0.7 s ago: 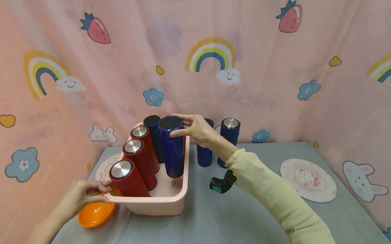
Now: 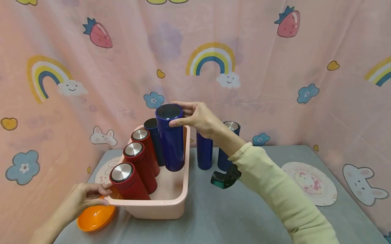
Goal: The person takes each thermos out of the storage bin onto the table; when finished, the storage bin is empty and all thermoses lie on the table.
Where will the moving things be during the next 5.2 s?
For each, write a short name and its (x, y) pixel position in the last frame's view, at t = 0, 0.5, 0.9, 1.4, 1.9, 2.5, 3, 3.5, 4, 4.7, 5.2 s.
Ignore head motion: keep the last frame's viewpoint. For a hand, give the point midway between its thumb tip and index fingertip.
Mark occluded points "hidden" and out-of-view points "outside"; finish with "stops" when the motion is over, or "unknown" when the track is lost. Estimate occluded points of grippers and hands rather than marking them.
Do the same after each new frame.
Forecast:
glossy blue thermos: (172, 138) (174, 133) (185, 133) (206, 134) (221, 146) (232, 157) (242, 157) (252, 155) (254, 148) (251, 145) (252, 144)
right hand: (176, 113) (179, 105) (190, 105) (213, 107) (229, 123) (240, 139) (251, 139) (260, 137) (264, 133) (261, 129) (264, 129)

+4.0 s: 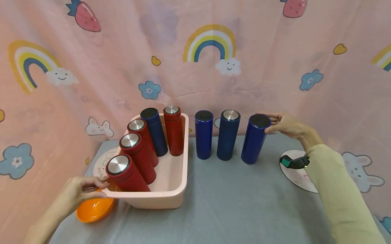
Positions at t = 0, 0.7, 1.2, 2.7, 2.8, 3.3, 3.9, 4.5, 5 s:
right hand: (265, 123) (262, 119) (265, 119) (278, 116) (278, 118) (258, 131) (222, 137) (189, 129) (185, 119)

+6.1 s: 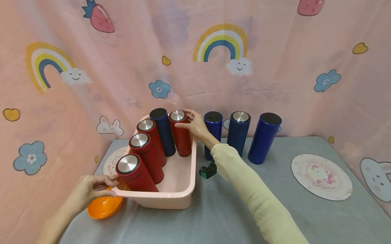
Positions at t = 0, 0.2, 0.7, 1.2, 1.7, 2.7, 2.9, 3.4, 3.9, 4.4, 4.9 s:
red thermos with silver lid: (181, 134) (180, 135) (178, 145) (180, 149) (182, 149) (179, 147) (179, 145) (177, 139) (179, 129) (188, 124) (210, 125)
right hand: (185, 117) (182, 120) (181, 128) (184, 132) (187, 133) (182, 127) (181, 125) (180, 115) (185, 102) (195, 95) (218, 97)

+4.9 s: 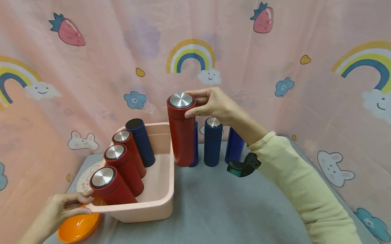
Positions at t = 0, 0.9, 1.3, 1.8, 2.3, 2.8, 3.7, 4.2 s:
red thermos with silver lid: (183, 130) (214, 147) (226, 149) (241, 150) (254, 147) (257, 143) stops
right hand: (190, 104) (223, 126) (237, 130) (251, 132) (265, 131) (269, 127) (271, 126) (274, 125)

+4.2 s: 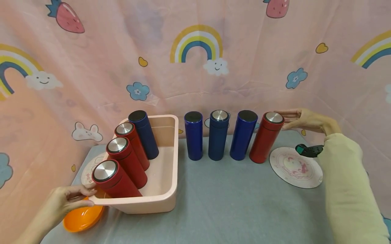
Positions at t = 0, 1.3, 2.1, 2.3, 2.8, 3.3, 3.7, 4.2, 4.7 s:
right hand: (283, 120) (277, 145) (216, 165) (204, 168) (170, 176) (139, 178) (128, 173) (116, 168) (112, 174)

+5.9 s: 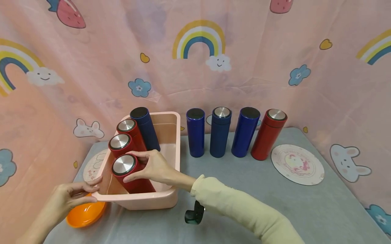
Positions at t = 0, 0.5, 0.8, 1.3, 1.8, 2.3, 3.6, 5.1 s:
red thermos with silver lid: (133, 176) (145, 176) (151, 172) (152, 168) (153, 163) (154, 157) (171, 119) (202, 142)
right hand: (132, 165) (145, 164) (150, 159) (151, 153) (150, 144) (152, 132) (175, 91) (208, 120)

